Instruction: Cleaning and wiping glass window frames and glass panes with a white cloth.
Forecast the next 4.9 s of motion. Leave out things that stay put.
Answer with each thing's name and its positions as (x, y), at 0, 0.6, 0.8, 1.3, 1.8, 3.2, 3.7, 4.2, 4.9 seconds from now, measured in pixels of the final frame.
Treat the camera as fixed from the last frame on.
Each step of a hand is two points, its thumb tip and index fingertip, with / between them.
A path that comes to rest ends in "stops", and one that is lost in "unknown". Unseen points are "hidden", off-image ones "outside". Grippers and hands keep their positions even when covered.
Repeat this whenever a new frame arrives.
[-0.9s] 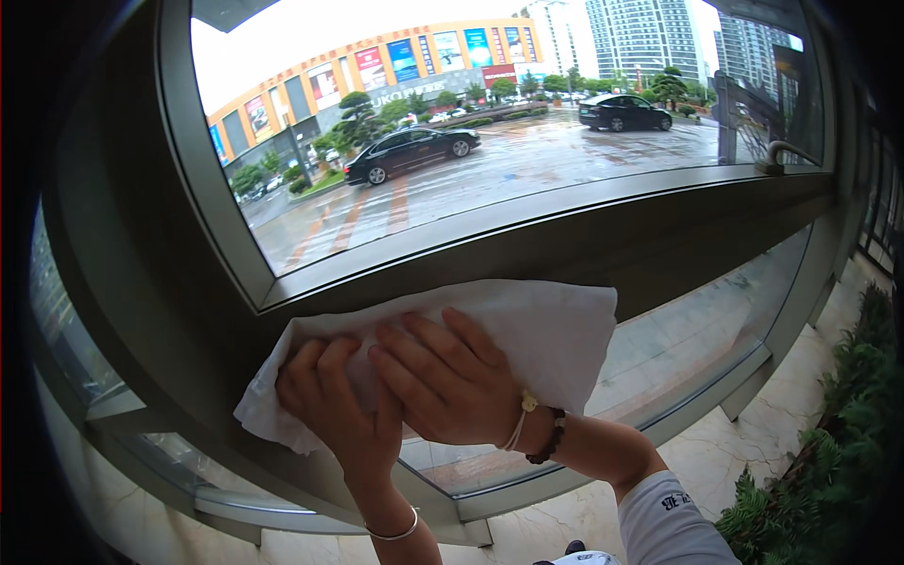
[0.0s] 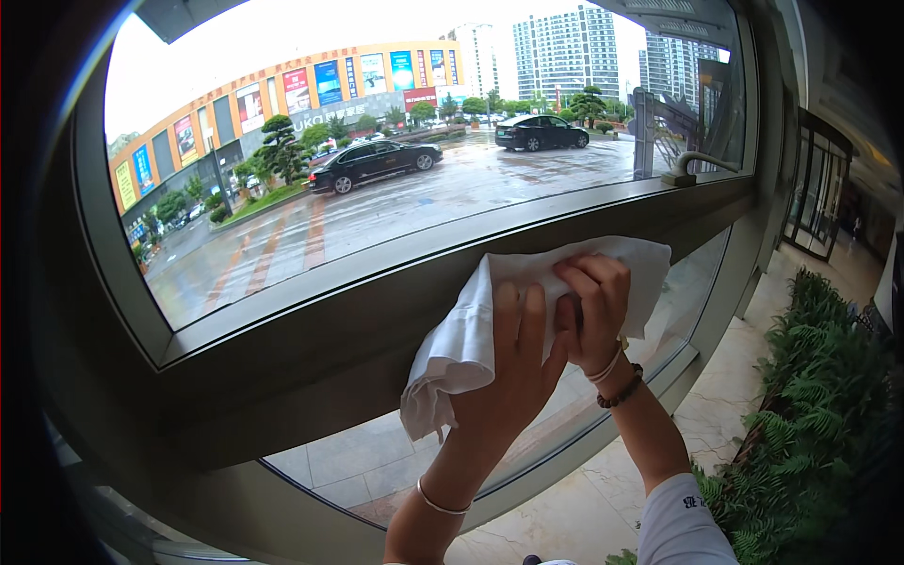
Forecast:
white cloth: (537, 318) (330, 394) (317, 401) (466, 332) (507, 313) (469, 327) (543, 312) (332, 393) (384, 373)
left hand: (555, 339)/(533, 294) (336, 401)/(295, 379) (315, 410)/(275, 389) (494, 357)/(457, 317) (544, 336)/(518, 292) (503, 373)/(491, 313) (577, 351)/(582, 290) (354, 421)/(305, 372) (421, 400)/(377, 354)
right hand: (558, 299)/(560, 265) (338, 399)/(324, 365) (331, 421)/(311, 383) (491, 362)/(500, 301) (562, 315)/(591, 258) (585, 295)/(590, 294) (608, 309)/(614, 282) (379, 416)/(370, 401) (424, 401)/(442, 369)

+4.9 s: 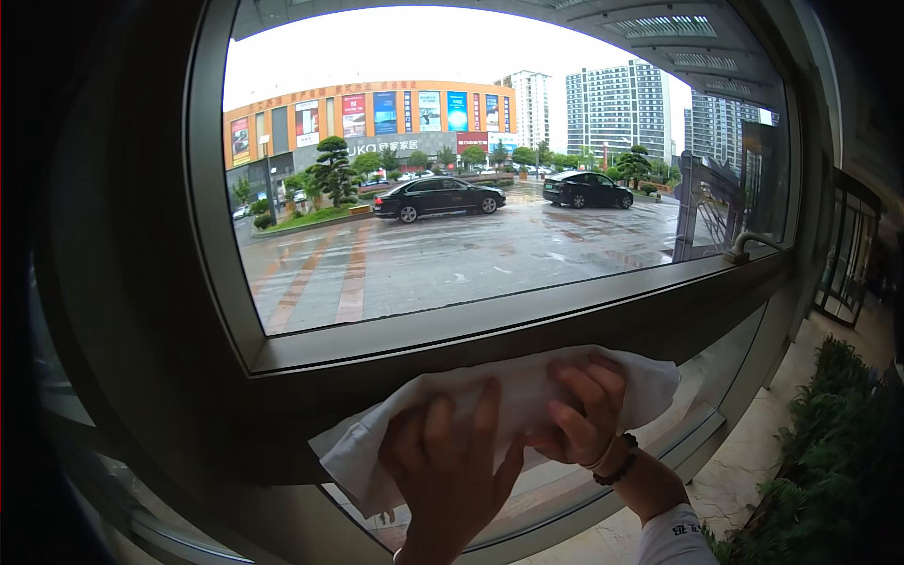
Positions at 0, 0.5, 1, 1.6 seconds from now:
white cloth: (490, 410) (599, 381) (446, 425) (461, 426)
left hand: (517, 438)/(492, 391) (623, 404)/(618, 356) (477, 427)/(430, 404) (460, 428)/(420, 407)
right hand: (523, 438)/(550, 411) (641, 362)/(651, 334) (487, 418)/(503, 385) (477, 428)/(488, 389)

